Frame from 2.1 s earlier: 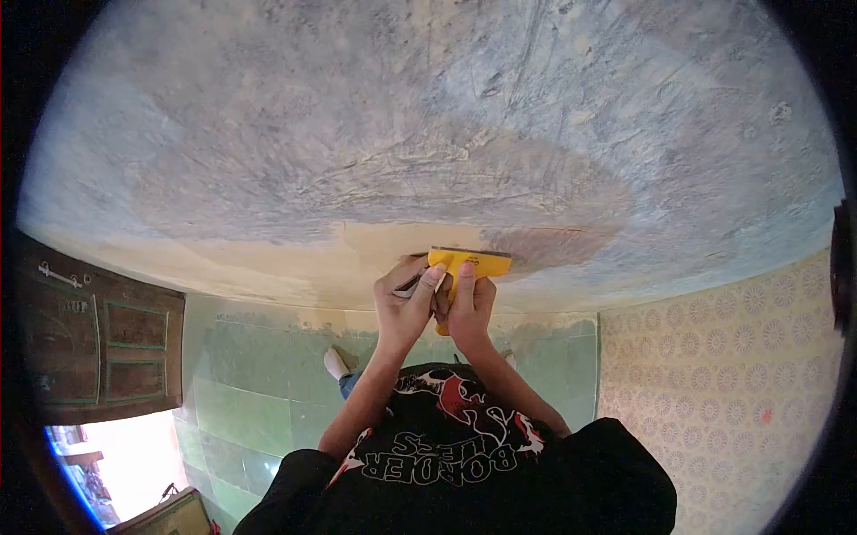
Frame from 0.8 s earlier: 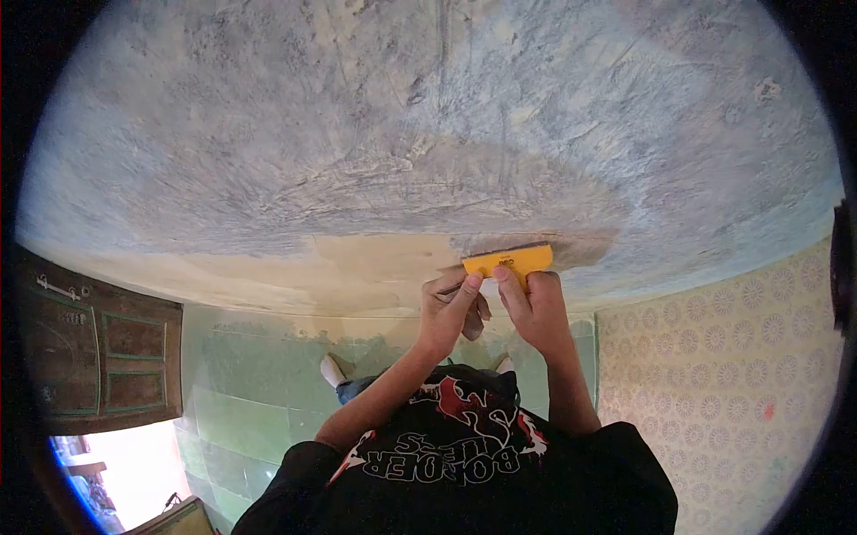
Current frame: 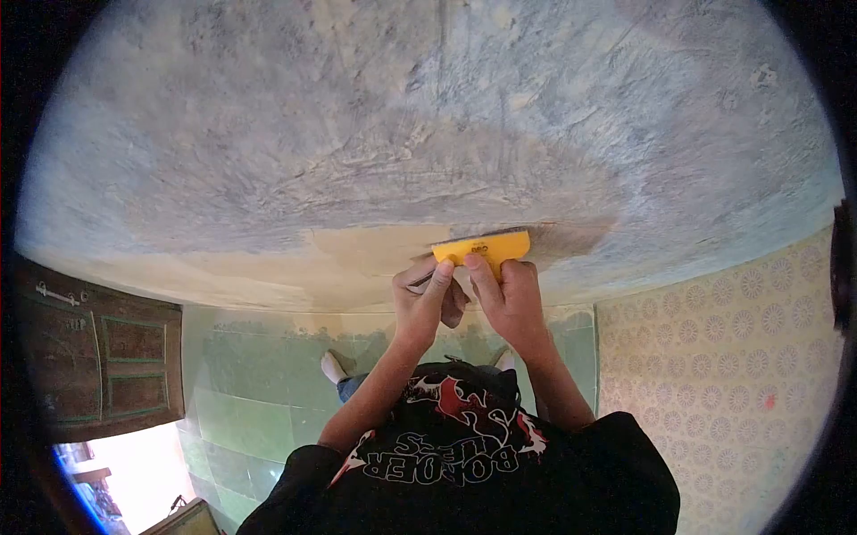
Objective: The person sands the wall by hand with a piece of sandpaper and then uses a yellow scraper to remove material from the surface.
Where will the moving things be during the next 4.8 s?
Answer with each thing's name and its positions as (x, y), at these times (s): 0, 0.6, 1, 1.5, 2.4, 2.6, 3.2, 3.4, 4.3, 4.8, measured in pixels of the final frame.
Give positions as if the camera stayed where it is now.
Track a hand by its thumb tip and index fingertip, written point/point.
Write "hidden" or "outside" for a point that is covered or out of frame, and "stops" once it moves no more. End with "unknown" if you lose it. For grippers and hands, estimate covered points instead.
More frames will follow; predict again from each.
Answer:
yellow scraper: (485, 254) (514, 257) (505, 255) (504, 252) (506, 255) stops
folded piece of sandpaper: (449, 302) (471, 301) (469, 300) (471, 299) (470, 306) (472, 306) (473, 310) (473, 309) (470, 310) (478, 312)
left hand: (446, 262)/(461, 268) (477, 267)/(490, 271) (468, 264)/(483, 273) (469, 263)/(484, 279) (463, 265)/(482, 280) (471, 263)/(487, 279) (467, 266)/(482, 281) (469, 267)/(484, 283) (470, 269)/(487, 283) (474, 269)/(493, 280)
right hand: (467, 263)/(476, 276) (497, 269)/(512, 289) (490, 268)/(505, 282) (491, 268)/(503, 275) (484, 277)/(495, 279) (489, 273)/(507, 283) (490, 276)/(507, 284) (488, 272)/(508, 285) (486, 274)/(509, 285) (492, 277)/(511, 280)

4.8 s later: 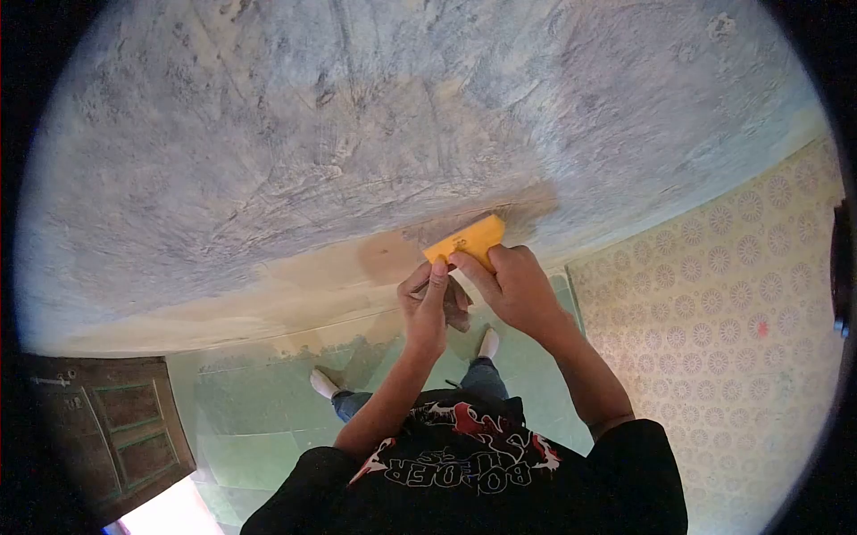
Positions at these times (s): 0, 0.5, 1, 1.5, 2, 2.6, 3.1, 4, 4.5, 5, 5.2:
yellow scraper: (471, 245) (421, 253) (457, 249) (449, 263) (456, 257) (465, 255) (457, 252) (463, 259) stops
folded piece of sandpaper: (453, 305) (420, 311) (442, 306) (446, 318) (464, 303) stops
left hand: (439, 263)/(461, 269) (392, 270)/(419, 277) (420, 264)/(448, 260) (414, 273)/(443, 270) (434, 265)/(458, 266) (436, 265)/(462, 262) (433, 267)/(454, 261) (443, 267)/(462, 267) (440, 267)/(462, 262) (436, 265)/(456, 265) (438, 266)/(457, 268)
right hand: (460, 268)/(479, 267) (414, 284)/(426, 273) (473, 277)/(479, 260) (469, 291)/(473, 269) (468, 283)/(470, 261) (478, 282)/(484, 260) stops

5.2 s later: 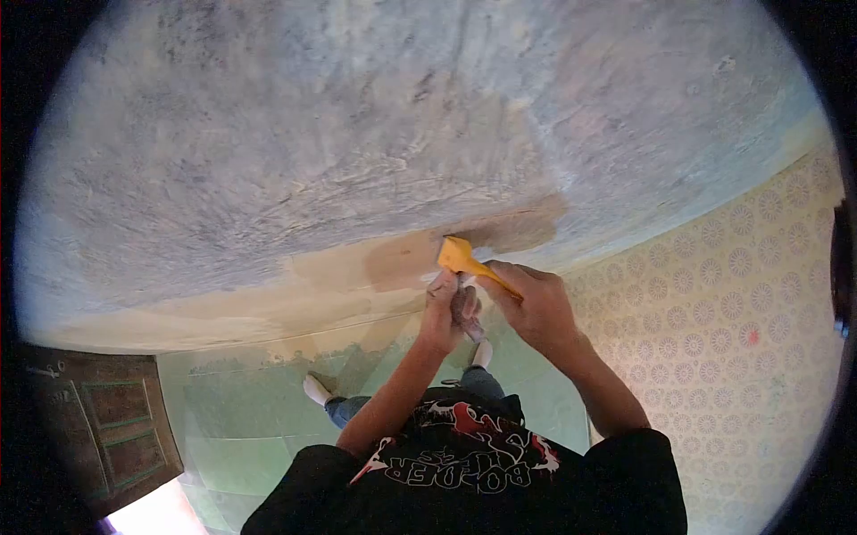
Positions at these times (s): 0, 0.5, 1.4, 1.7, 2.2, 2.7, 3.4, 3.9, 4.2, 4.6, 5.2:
yellow scraper: (469, 263) (473, 262) (472, 263) (482, 262) (479, 261) (475, 262) (471, 263) (488, 289) (489, 283) (487, 260) (482, 255)
folded piece of sandpaper: (465, 312) (468, 311) (473, 310) (475, 308) (474, 309) (474, 309) (472, 309) (455, 325) (447, 321) (446, 304) (442, 290)
left hand: (444, 271)/(463, 273) (446, 274)/(464, 274) (453, 270)/(469, 269) (454, 270)/(475, 270) (454, 269)/(472, 272) (455, 268)/(474, 273) (456, 270)/(473, 272) (454, 282)/(467, 291) (464, 281)/(468, 293) (453, 260)/(463, 265) (447, 256)/(454, 259)
right hand: (486, 285)/(489, 267) (486, 284)/(489, 266) (495, 280)/(501, 266) (494, 284)/(498, 268) (492, 282)/(497, 266) (495, 284)/(501, 267) (490, 283)/(497, 268) (479, 318)/(472, 314) (500, 272)/(474, 282) (481, 252)/(469, 269) (470, 250)/(463, 268)

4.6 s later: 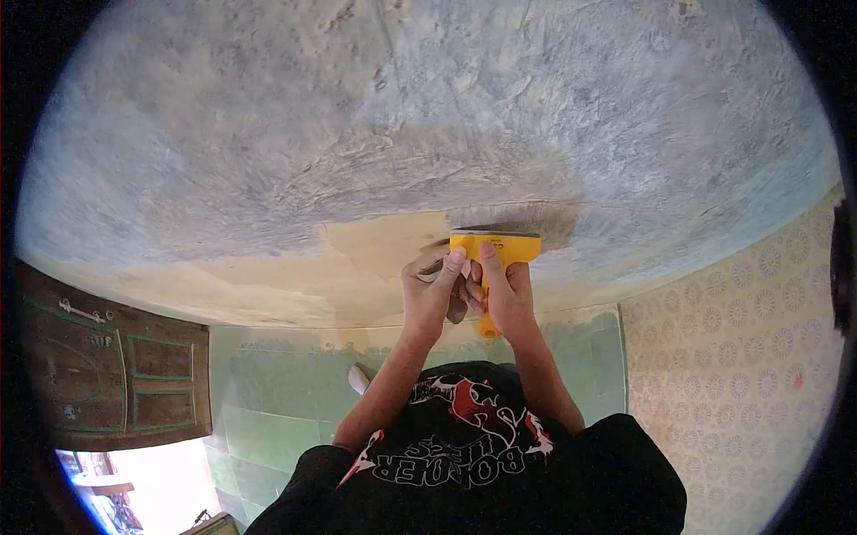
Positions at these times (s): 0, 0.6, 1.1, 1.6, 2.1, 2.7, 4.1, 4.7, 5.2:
yellow scraper: (494, 254) (495, 251) (496, 248) (495, 250) (495, 248) (499, 248) (498, 245) (492, 271) (462, 256)
folded piece of sandpaper: (450, 292) (453, 281) (454, 278) (454, 275) (454, 274) (455, 277) (454, 278) (430, 300) (436, 294)
left hand: (459, 251)/(472, 258) (459, 249)/(470, 253) (461, 248)/(469, 255) (461, 249)/(467, 260) (460, 247)/(466, 261) (463, 247)/(469, 259) (464, 247)/(469, 254) (418, 289)/(444, 273) (449, 262)/(449, 266)
right hand: (487, 246)/(477, 262) (480, 244)/(475, 262) (481, 241)/(480, 254) (479, 239)/(479, 257) (480, 237)/(478, 256) (483, 238)/(481, 256) (484, 239)/(479, 251) (474, 290)/(479, 257) (463, 285)/(470, 263)

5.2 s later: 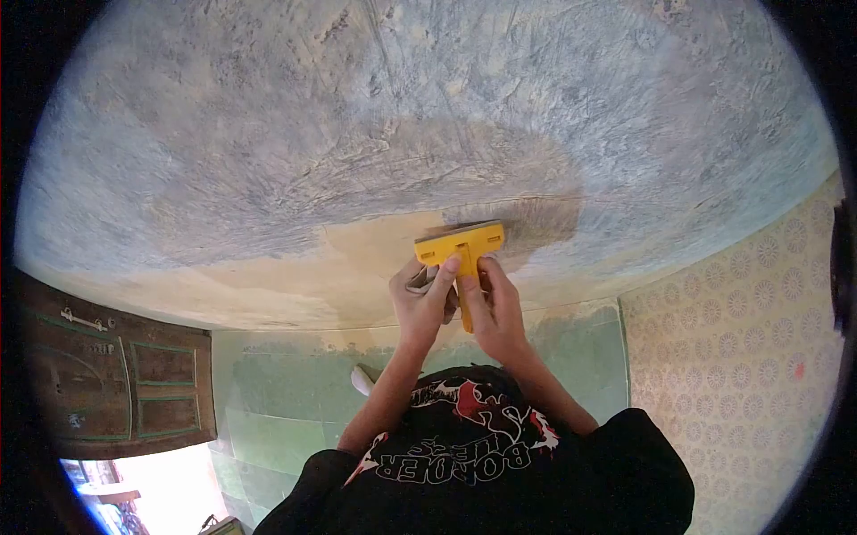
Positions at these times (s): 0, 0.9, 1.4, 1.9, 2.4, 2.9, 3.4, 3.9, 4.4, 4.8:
yellow scraper: (463, 254) (494, 246) stops
left hand: (451, 260)/(450, 264) (456, 246)/(463, 244) (455, 247)/(465, 247) (455, 246)/(467, 253) stops
right hand: (465, 282)/(471, 260) (492, 257)/(480, 263) (488, 257)/(484, 269) (488, 262)/(487, 276) (484, 259)/(479, 271) (486, 262)/(479, 272) (482, 262)/(480, 273) (485, 260)/(480, 267) (484, 259)/(480, 273) (485, 260)/(485, 275)

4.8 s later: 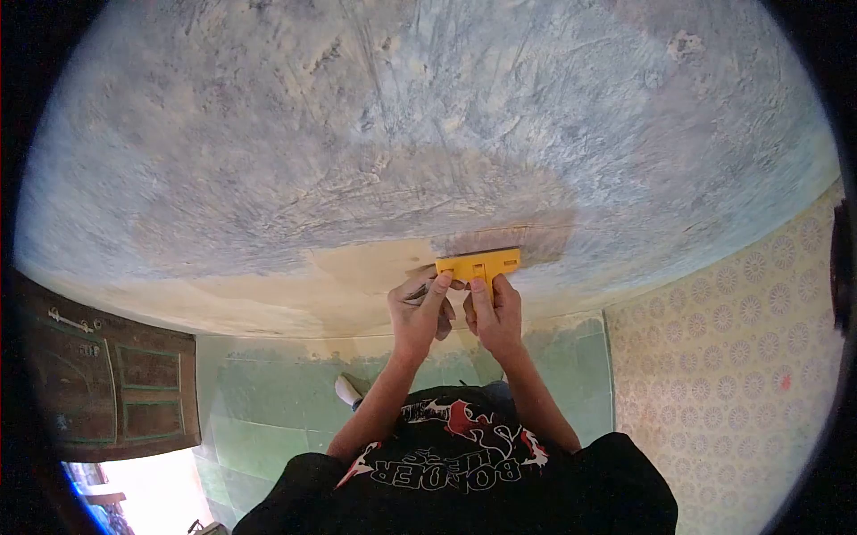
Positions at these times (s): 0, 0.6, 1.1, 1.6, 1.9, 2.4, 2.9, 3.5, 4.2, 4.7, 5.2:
left hand: (446, 276)/(453, 275) (444, 276)/(453, 275) (443, 272)/(455, 279) (447, 274)/(456, 276) (447, 276)/(456, 281) (452, 277)/(456, 273) (452, 277)/(458, 275) (449, 273)/(456, 269) (448, 273)/(454, 277) (441, 267)/(447, 263) (435, 262)/(444, 256)
right hand: (476, 282)/(475, 296) (476, 282)/(474, 294) (476, 281)/(473, 292) (479, 283)/(473, 291) (479, 284)/(474, 293) (480, 285)/(475, 298) (482, 286)/(476, 293) (484, 280)/(477, 289) (480, 258)/(470, 284) (476, 256)/(466, 285) (470, 250)/(457, 278)

